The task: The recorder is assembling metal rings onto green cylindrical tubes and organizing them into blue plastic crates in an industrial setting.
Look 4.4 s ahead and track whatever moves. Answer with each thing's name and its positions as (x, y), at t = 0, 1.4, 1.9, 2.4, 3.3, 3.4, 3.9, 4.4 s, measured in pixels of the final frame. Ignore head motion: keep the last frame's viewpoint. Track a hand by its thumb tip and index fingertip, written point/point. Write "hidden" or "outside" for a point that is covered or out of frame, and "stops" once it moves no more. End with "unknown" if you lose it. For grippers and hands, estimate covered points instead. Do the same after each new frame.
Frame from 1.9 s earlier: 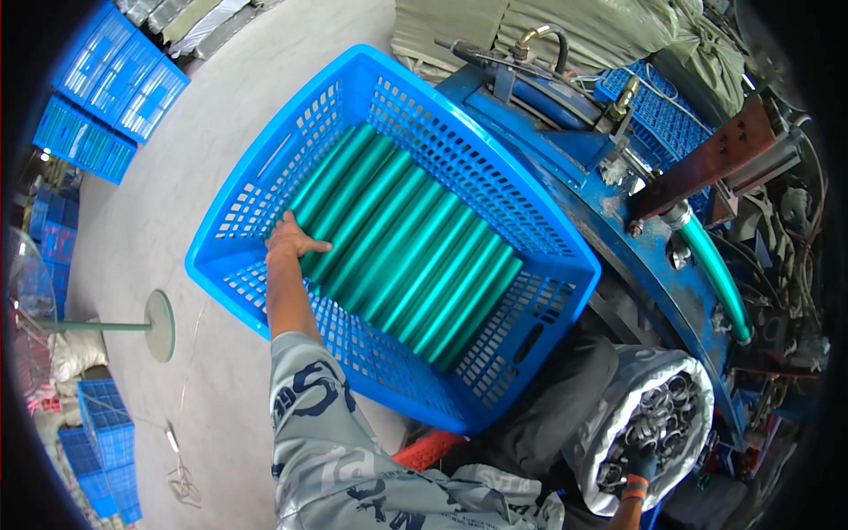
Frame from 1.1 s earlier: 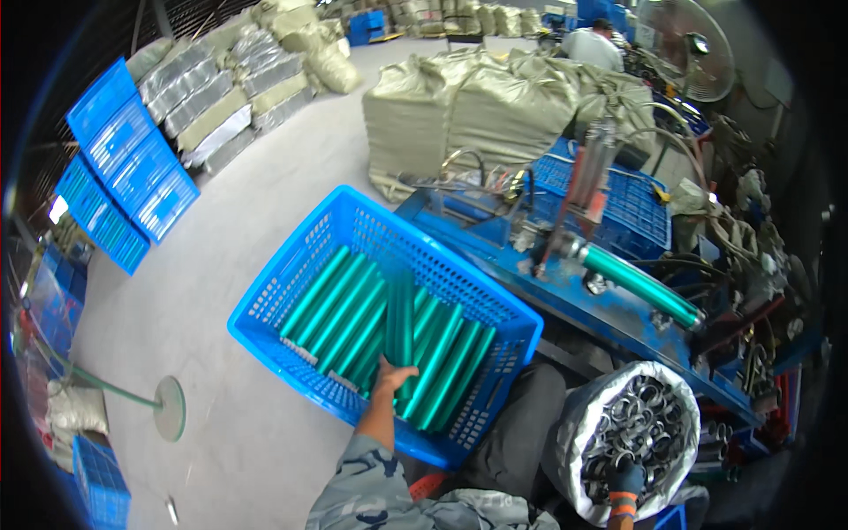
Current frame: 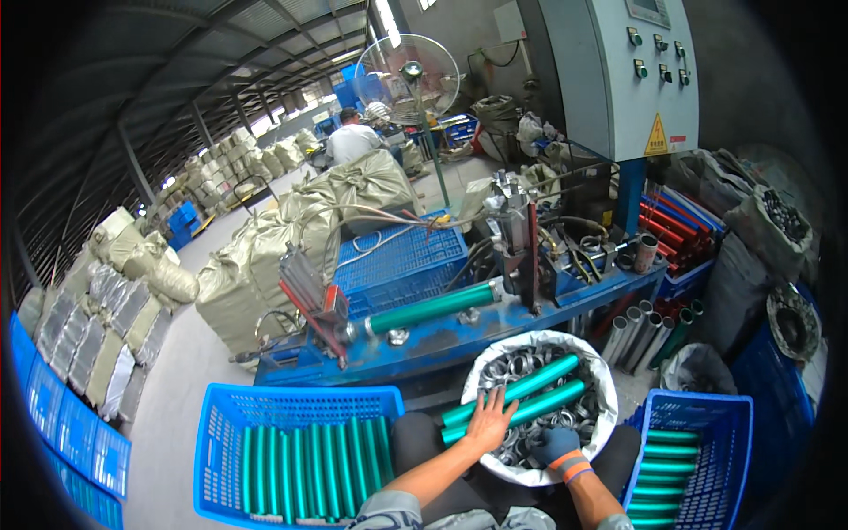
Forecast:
green metal tube: (517, 412) (471, 408) (476, 413) (479, 423) (461, 431) stops
left hand: (503, 426)/(518, 399) (436, 437)/(439, 407) (445, 441)/(448, 414) (453, 453)/(455, 425) (438, 465)/(429, 436) stops
right hand: (534, 447)/(544, 443) (591, 419)/(564, 400) (548, 448)/(556, 426) (675, 380)/(650, 377) (565, 426)/(570, 425) (565, 425)/(570, 423) (565, 432)/(567, 429) (575, 419)/(553, 414)

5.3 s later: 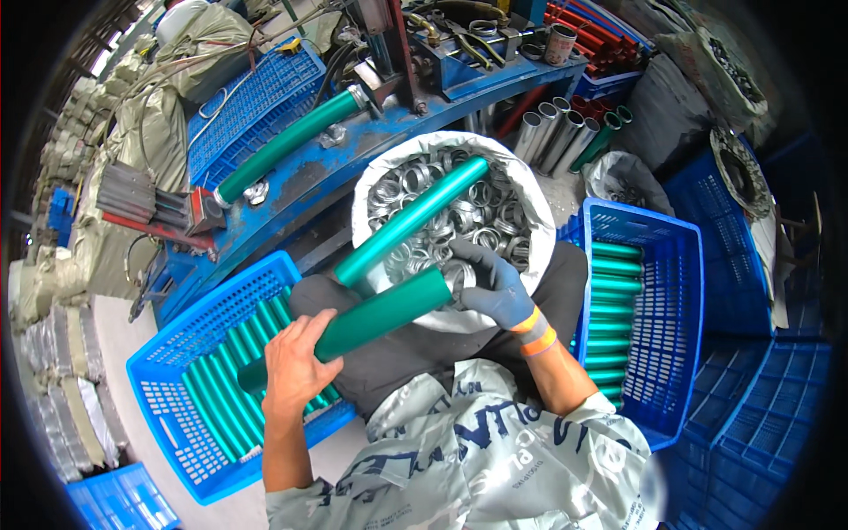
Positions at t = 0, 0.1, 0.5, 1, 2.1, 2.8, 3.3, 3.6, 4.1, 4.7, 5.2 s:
green metal tube: (355, 327) (361, 328) (365, 335) (365, 322) (326, 313) (327, 314) (319, 317) (319, 299) (294, 305) (284, 337) (284, 338)
silver metal ring: (454, 284) (459, 285) (452, 286) (432, 276) (209, 349) (217, 365) (201, 378) (231, 359) hidden hidden hidden
silver metal ring: hidden hidden hidden hidden (474, 263) (450, 267) (434, 264) (395, 256) (186, 325) (175, 353) (168, 354)
left hand: (336, 355)/(333, 313) (338, 360)/(337, 317) (349, 364)/(346, 323) (346, 357)/(336, 322) (281, 329)/(299, 303) (284, 334)/(301, 311) (279, 339)/(292, 311) (266, 328)/(289, 298) (312, 306)/(307, 289) (158, 365)/(159, 330) (152, 377)/(156, 328)
right hand: (458, 301)/(449, 257) (460, 291)/(447, 248) (436, 304)/(445, 245) (442, 268)/(443, 229) (504, 249)/(467, 225) (460, 279)/(444, 256) (435, 282)/(435, 234) (447, 288)/(452, 218) (444, 274)/(435, 235) (454, 281)/(434, 283) (467, 282)/(448, 276)

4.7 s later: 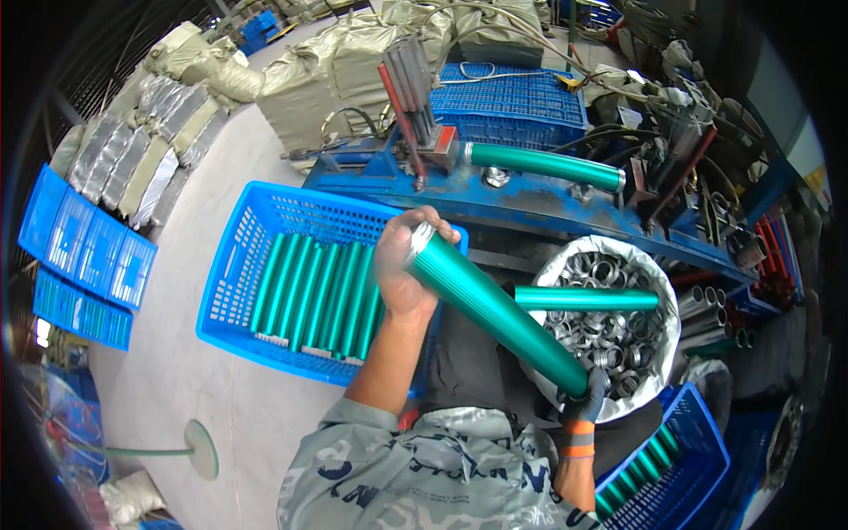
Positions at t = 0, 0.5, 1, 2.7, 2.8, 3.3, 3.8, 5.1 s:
green metal tube: (493, 313) (495, 314) (575, 348) (590, 353) stops
silver metal ring: (419, 244) (415, 238) (411, 237) (524, 305) (500, 291) (533, 329) (522, 346) (516, 320)
pliers with yellow-black handles: (716, 215) (716, 215) (716, 215) (706, 296) (650, 337) (547, 397) (542, 401) (604, 382)
left hand: (389, 234)/(421, 214) (378, 238)/(422, 209) (370, 220)/(426, 205) (506, 282)/(532, 285) (481, 267)/(510, 269) (526, 327)/(548, 309) (519, 352)/(541, 328) (505, 291)/(535, 305)
right hand: (600, 371)/(584, 361) (606, 378)/(594, 364) (663, 388)/(669, 372) (670, 292)/(661, 289) (636, 338)/(634, 335) (535, 441)/(538, 392) (533, 445)/(537, 396) (582, 415)/(584, 388)

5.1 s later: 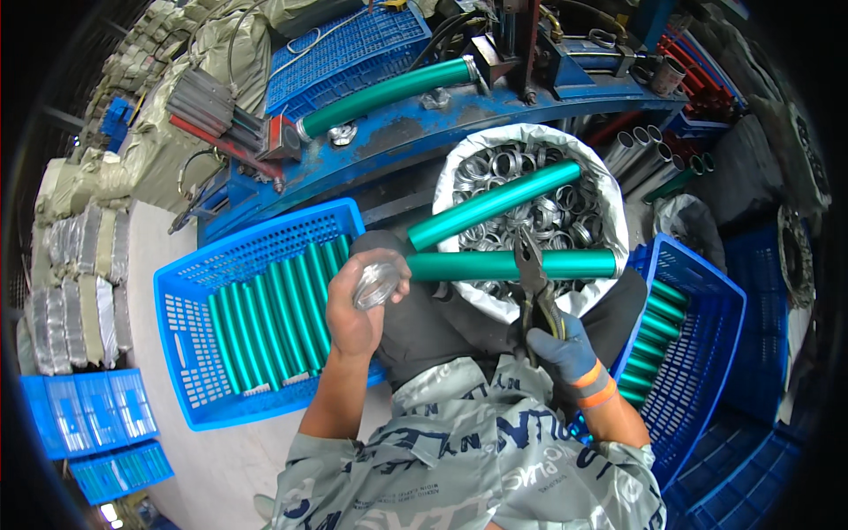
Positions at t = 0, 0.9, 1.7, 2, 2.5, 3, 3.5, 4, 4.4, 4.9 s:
silver metal ring: (376, 285) (382, 309) (385, 294) (388, 303) (392, 306) (400, 317) (407, 319) (423, 310) (425, 320) (425, 321)
pliers with yellow-black handles: (537, 291) (458, 346) (519, 298) (537, 319) (479, 316) (468, 345) (471, 348) (476, 336) (509, 315) (485, 353)
left hand: (345, 263)/(393, 257) (390, 308)/(403, 285) (345, 269)/(403, 263) (347, 284)/(405, 272) (382, 325)/(399, 268) (445, 365)/(408, 281) (455, 363)/(419, 288) (467, 340)/(431, 272) (468, 363)/(431, 277) (464, 364)/(428, 257)
right hand: (526, 341)/(517, 309) (474, 389)/(451, 336) (507, 351)/(499, 295) (505, 347)/(547, 269) (503, 339)/(498, 276) (480, 385)/(460, 328) (480, 388)/(459, 336) (484, 356)/(475, 319) (504, 358)/(500, 317) (491, 390)/(475, 334)

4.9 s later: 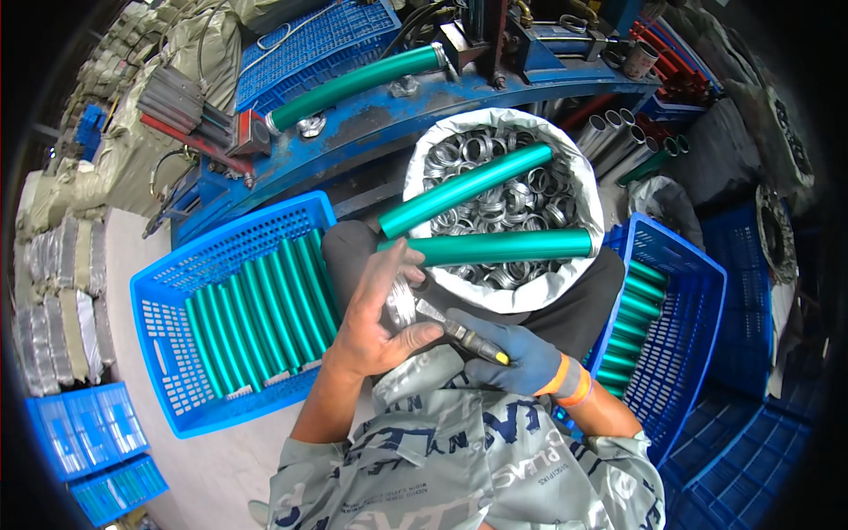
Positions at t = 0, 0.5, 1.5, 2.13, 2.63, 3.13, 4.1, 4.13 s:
silver metal ring: (400, 303) (398, 310) (397, 287) (402, 290) (401, 271) (374, 256) (381, 275) (379, 276)
pliers with yellow-black handles: (464, 335) (461, 337) (442, 334) (449, 337) (474, 321) (528, 225) (553, 15) (552, 17)
left hand: (443, 347)/(400, 238) (440, 347)/(412, 247) (395, 283)/(420, 261) (398, 317)/(414, 250) (346, 247)/(407, 239) (331, 236)/(378, 223) (359, 252)/(391, 248) (359, 252)/(393, 247)
right hand: (472, 374)/(453, 317) (471, 372)/(450, 321) (445, 390)/(426, 365) (450, 382)/(435, 345) (470, 374)/(445, 332) (524, 294)/(519, 249) (545, 43)/(571, 21) (545, 44)/(572, 23)

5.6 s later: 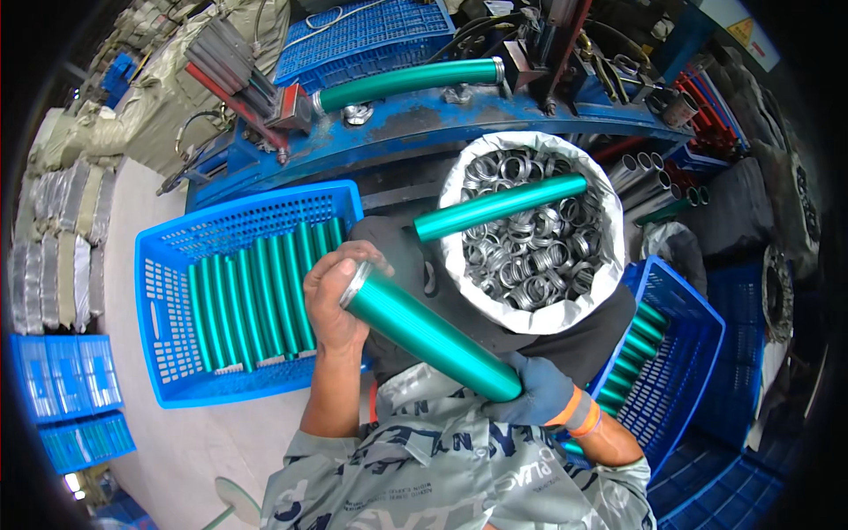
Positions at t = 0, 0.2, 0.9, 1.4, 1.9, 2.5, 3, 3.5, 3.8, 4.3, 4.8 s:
green metal tube: (435, 339) (433, 350) (437, 346) (432, 354) (437, 362) (431, 357) (432, 356) (451, 342) (460, 347) (446, 323) (403, 256)
silver metal ring: hidden hidden hidden hidden hidden hidden hidden hidden hidden (561, 420) (286, 262)
silver metal ring: (355, 285) (356, 291) (351, 280) (337, 297) (346, 308) (347, 295) (349, 290) (369, 273) (406, 297) (330, 231) (504, 251)
left hand: (340, 264)/(364, 256) (343, 276)/(368, 267) (338, 272)/(367, 255) (325, 289)/(348, 274) (335, 305)/(355, 292) (331, 289)/(360, 281) (332, 287)/(361, 272) (368, 307)/(375, 246) (376, 364)/(375, 208) (423, 325)/(450, 298) (338, 255)/(368, 242)
right hand: (489, 415)/(489, 364) (485, 426)/(474, 390) (488, 426)/(458, 399) (493, 430)/(451, 406) (497, 433)/(453, 410) (493, 434)/(454, 413) (491, 434)/(457, 411) (483, 425)/(474, 395) (488, 422)/(475, 389) (517, 338)/(460, 352) (516, 284)/(524, 221)

